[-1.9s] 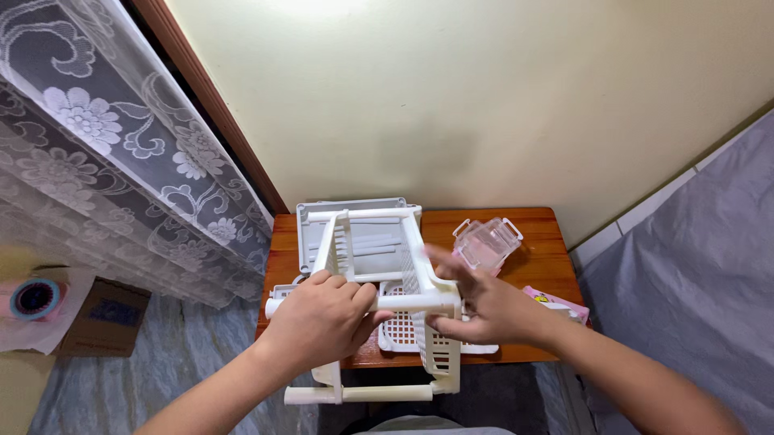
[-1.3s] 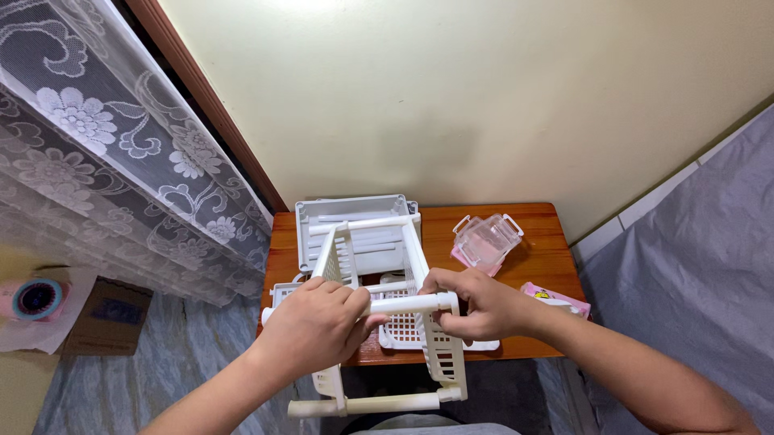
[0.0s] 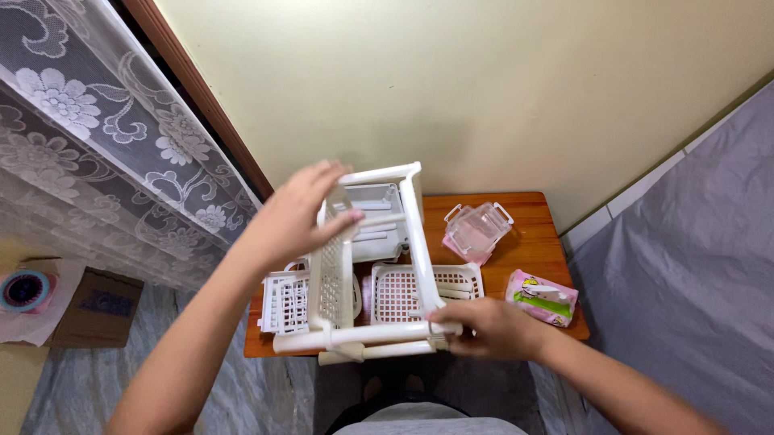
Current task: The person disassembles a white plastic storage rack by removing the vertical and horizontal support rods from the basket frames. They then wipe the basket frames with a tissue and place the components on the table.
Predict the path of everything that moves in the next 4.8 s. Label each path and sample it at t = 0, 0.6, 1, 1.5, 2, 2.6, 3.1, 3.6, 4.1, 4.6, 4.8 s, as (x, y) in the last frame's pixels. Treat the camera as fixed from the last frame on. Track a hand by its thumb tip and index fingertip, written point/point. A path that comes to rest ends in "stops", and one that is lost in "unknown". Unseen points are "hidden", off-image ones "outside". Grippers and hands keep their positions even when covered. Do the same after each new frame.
white perforated basket tray: (422, 260) (423, 254) (426, 282) (436, 261) (433, 252) (425, 285) (435, 280) (423, 277) (425, 275) (418, 271) (418, 259)
white perforated basket with short legs: (331, 272) (334, 282) (331, 288) (327, 291) (324, 259) (321, 304) (333, 276) (327, 278) (329, 271) (322, 257) (321, 251)
white plastic support rod: (377, 175) (396, 229) (407, 290) (370, 302) (400, 301) (387, 362) (397, 365) (400, 359) (391, 365) (375, 369) (376, 362)
white plastic support rod: (381, 220) (370, 178) (374, 208) (367, 204) (380, 193) (389, 237) (406, 267) (395, 270) (406, 285) (408, 312) (403, 315)
white plastic support rod: (397, 349) (389, 286) hidden hidden hidden (377, 225) (373, 198) (353, 206) (366, 193) (371, 187) (372, 178)
white plastic support rod: (381, 332) (393, 357) (392, 382) (385, 384) (392, 345) (380, 295) (379, 281) (378, 267) (378, 253) (364, 241) (359, 236)
left hand: (365, 223)/(349, 177) (385, 247)/(359, 241) (389, 305)/(360, 301) (359, 320)/(335, 301) (377, 326)/(375, 287) (380, 248)/(349, 251) (397, 286)/(362, 283) (391, 288)/(358, 289) (394, 304)/(359, 299) (394, 328)/(359, 323) (389, 331)/(352, 323)
right hand: (454, 345)/(431, 320) (457, 341)/(449, 277) (423, 314)/(410, 285) (451, 315)/(430, 295) (444, 309)/(426, 287) (453, 372)/(436, 308) (421, 271)/(420, 267) (422, 240)/(406, 236) (436, 265)/(418, 257) (434, 340)/(418, 318) (441, 333)/(417, 317)

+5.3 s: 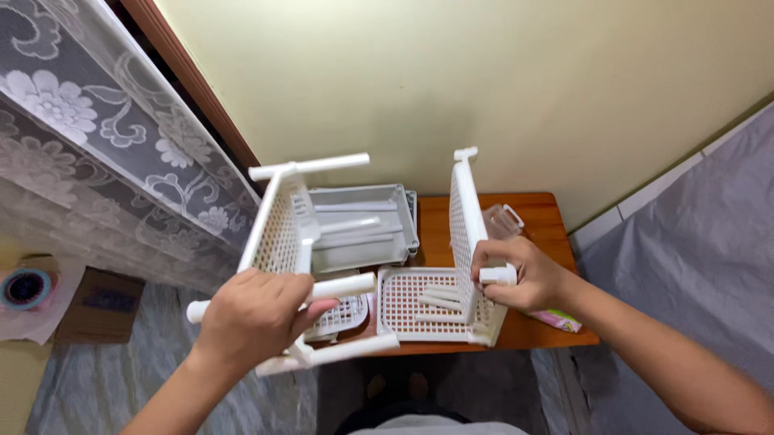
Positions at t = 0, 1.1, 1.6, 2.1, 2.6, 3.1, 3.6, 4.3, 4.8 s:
white perforated basket tray: (472, 248) (465, 281) (441, 304) (435, 304) (432, 318) stops
white perforated basket with short legs: (281, 248) (249, 289) (266, 291) (283, 293) (312, 279) (328, 275) (368, 259) (387, 242) (364, 252)
white plastic support rod: (357, 348) (328, 330) (342, 347) (361, 357) (390, 349) (383, 343) (413, 296) (463, 310) (404, 294)
white plastic support rod: (342, 286) (204, 300) (233, 299) (261, 301) (314, 277) (389, 221) (417, 186) (464, 177) (421, 183)
white plastic support rod: (333, 162) (241, 182) (274, 182) (305, 181) (345, 172) (362, 180) (409, 267) (426, 231) (410, 260)
white plastic support rod: (351, 225) (318, 216) (342, 227) (364, 232) (392, 230) (395, 244) hidden hidden (406, 333)
left hand: (332, 302)/(294, 300) (207, 309)/(199, 313) (235, 309)/(221, 309) (264, 308)/(249, 304) (317, 288)/(297, 283) (384, 237)/(348, 241) (401, 312)/(399, 252) (393, 297)/(412, 254) (378, 305)/(386, 251)
right hand: (489, 286)/(485, 277) (507, 334)/(490, 321) (496, 332)/(478, 325) (483, 329)/(465, 317) (498, 338)/(479, 291) (394, 353)/(398, 321) (410, 313)/(438, 293) (418, 297)/(441, 333) (410, 308)/(429, 287)

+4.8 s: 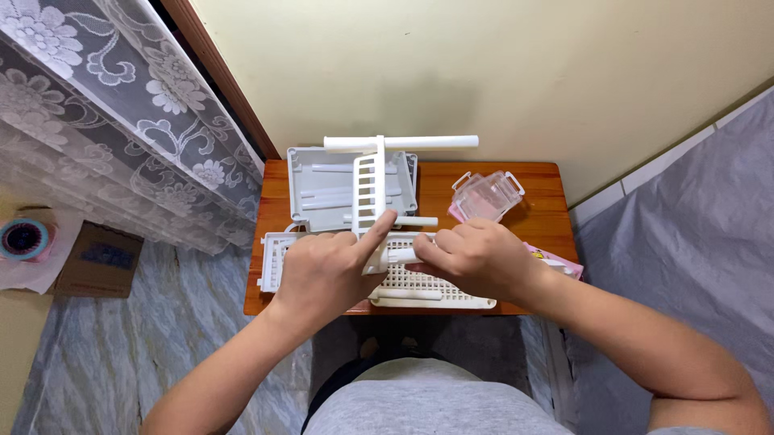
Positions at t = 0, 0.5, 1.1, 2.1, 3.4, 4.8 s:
white perforated basket with short legs: (369, 211) (336, 205) (319, 219) (388, 232) (384, 166) (367, 184)
white plastic support rod: (409, 255) (426, 245) hidden (462, 272) stops
white plastic support rod: (431, 141) (396, 120) (355, 124) (454, 164) (452, 250) (461, 238)
white plastic support rod: (416, 221) (390, 204) (379, 201) (435, 152) (456, 72) (418, 98)
white plastic support rod: (409, 294) (400, 276) (402, 271) (438, 235) (427, 135) (414, 165)
left hand: (382, 266)/(392, 211) (351, 249)/(356, 195) (329, 262)/(323, 205) (399, 290)/(324, 180) (405, 260)/(391, 224) (392, 246)/(373, 219)
right hand: (414, 270)/(433, 250) (434, 258)/(462, 252) (433, 278)/(437, 266) (455, 173)/(458, 173) (444, 229)/(455, 262) (478, 236)/(493, 233)

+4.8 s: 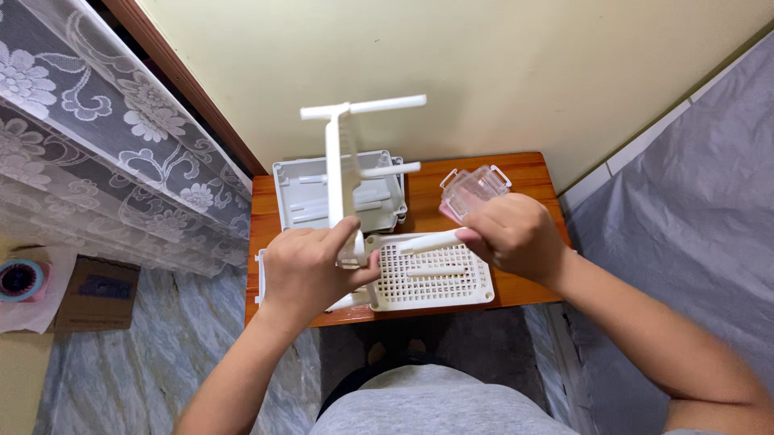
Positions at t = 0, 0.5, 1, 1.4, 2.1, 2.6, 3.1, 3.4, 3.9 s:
white perforated basket with short legs: (345, 193) (327, 192) (338, 196) (365, 204) (368, 205) (386, 235) (369, 219) (371, 215) (366, 223)
white plastic support rod: (433, 240) (427, 253) (427, 256) (437, 256) stops
white plastic support rod: (387, 104) (364, 94) (380, 102) (416, 108) (472, 102) (459, 196) (431, 239) (434, 253) (414, 253)
white plastic support rod: (389, 170) (378, 157) (391, 162) (418, 163) (423, 140) (427, 121) (419, 132) (427, 133) (418, 143)
left hand: (375, 252)/(353, 227) (355, 266)/(333, 246) (364, 273)/(341, 253) (391, 291)/(367, 267) (386, 328)/(350, 231) (389, 233)/(368, 153) (382, 266)/(391, 208) (386, 283)/(398, 232) (384, 281)/(391, 221)
right hand: (459, 235)/(475, 230) (442, 256)/(445, 248) (438, 260)/(442, 250) (480, 144)/(448, 157) (504, 76)/(482, 98) (475, 169)/(457, 179) (455, 227)/(440, 227) (417, 247)/(453, 280) (417, 270)/(449, 251)

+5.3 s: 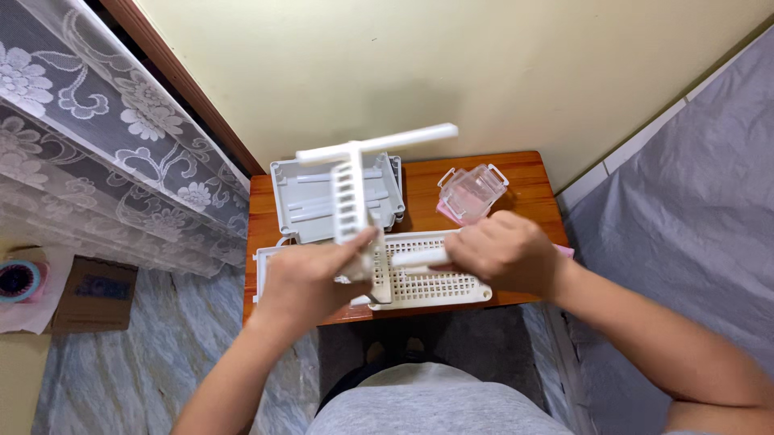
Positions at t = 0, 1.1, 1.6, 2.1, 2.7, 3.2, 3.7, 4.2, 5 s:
white perforated basket with short legs: (358, 224) (333, 227) (356, 232) (376, 237) (378, 246) (369, 222) (359, 194) (360, 188) (364, 203)
white plastic support rod: (421, 257) (425, 282) (438, 282) stops
white plastic support rod: (409, 138) (357, 139) (400, 155) (406, 174) (431, 185) (412, 229) (442, 251) (415, 263) (455, 275)
left hand: (368, 287)/(375, 228) (344, 290)/(342, 238) (368, 304)/(377, 250) (387, 312)/(404, 261) (356, 210)/(294, 145) (388, 255)/(380, 179) (404, 278)/(377, 248) (396, 279)/(375, 250) (404, 297)/(383, 262)
right hand: (432, 267)/(468, 250) (439, 289)/(439, 278) (467, 177)/(441, 194) (409, 158)/(434, 185) (423, 170)/(443, 189) (414, 220)/(429, 214) (417, 219)/(443, 269) (414, 256)/(450, 272) (426, 247)/(451, 298)

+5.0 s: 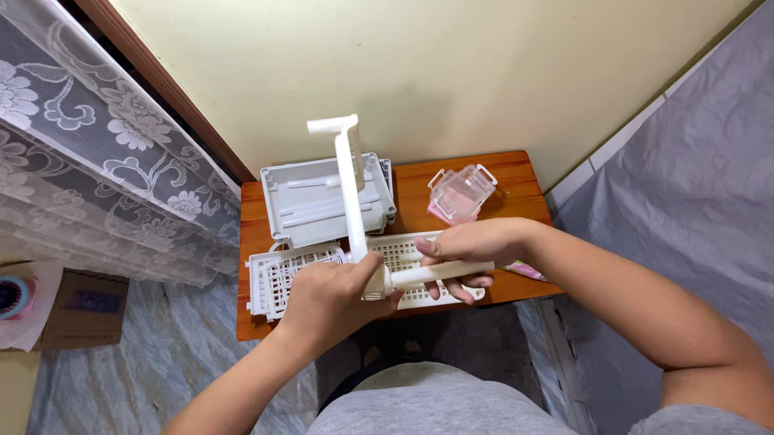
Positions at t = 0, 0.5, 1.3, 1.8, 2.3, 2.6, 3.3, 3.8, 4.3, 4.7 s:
white perforated basket with short legs: (356, 203) (360, 212) (348, 214) (335, 230) (340, 238) (346, 240) (371, 242) (374, 238) (391, 240) (390, 245)
white plastic support rod: (441, 271) (407, 263) (429, 235) (420, 241) (419, 243) (416, 246) (433, 254) hidden hidden hidden
left hand: (397, 296)/(375, 262) (389, 288)/(374, 247) (374, 277)/(351, 244) (350, 301)/(325, 272) (350, 308)/(323, 276) (352, 307)/(326, 276) (337, 305)/(324, 273) (297, 256)/(278, 206) (320, 252)/(344, 244) (315, 254)/(342, 247)
right hand: (418, 246)/(443, 297) (414, 277)/(437, 266) (433, 253)/(459, 244) (429, 248)/(432, 240) (427, 247)/(429, 241) (425, 249)/(428, 242) (445, 193)/(425, 186) (459, 194)/(437, 192) (473, 230)/(454, 227) (520, 258)/(534, 233)

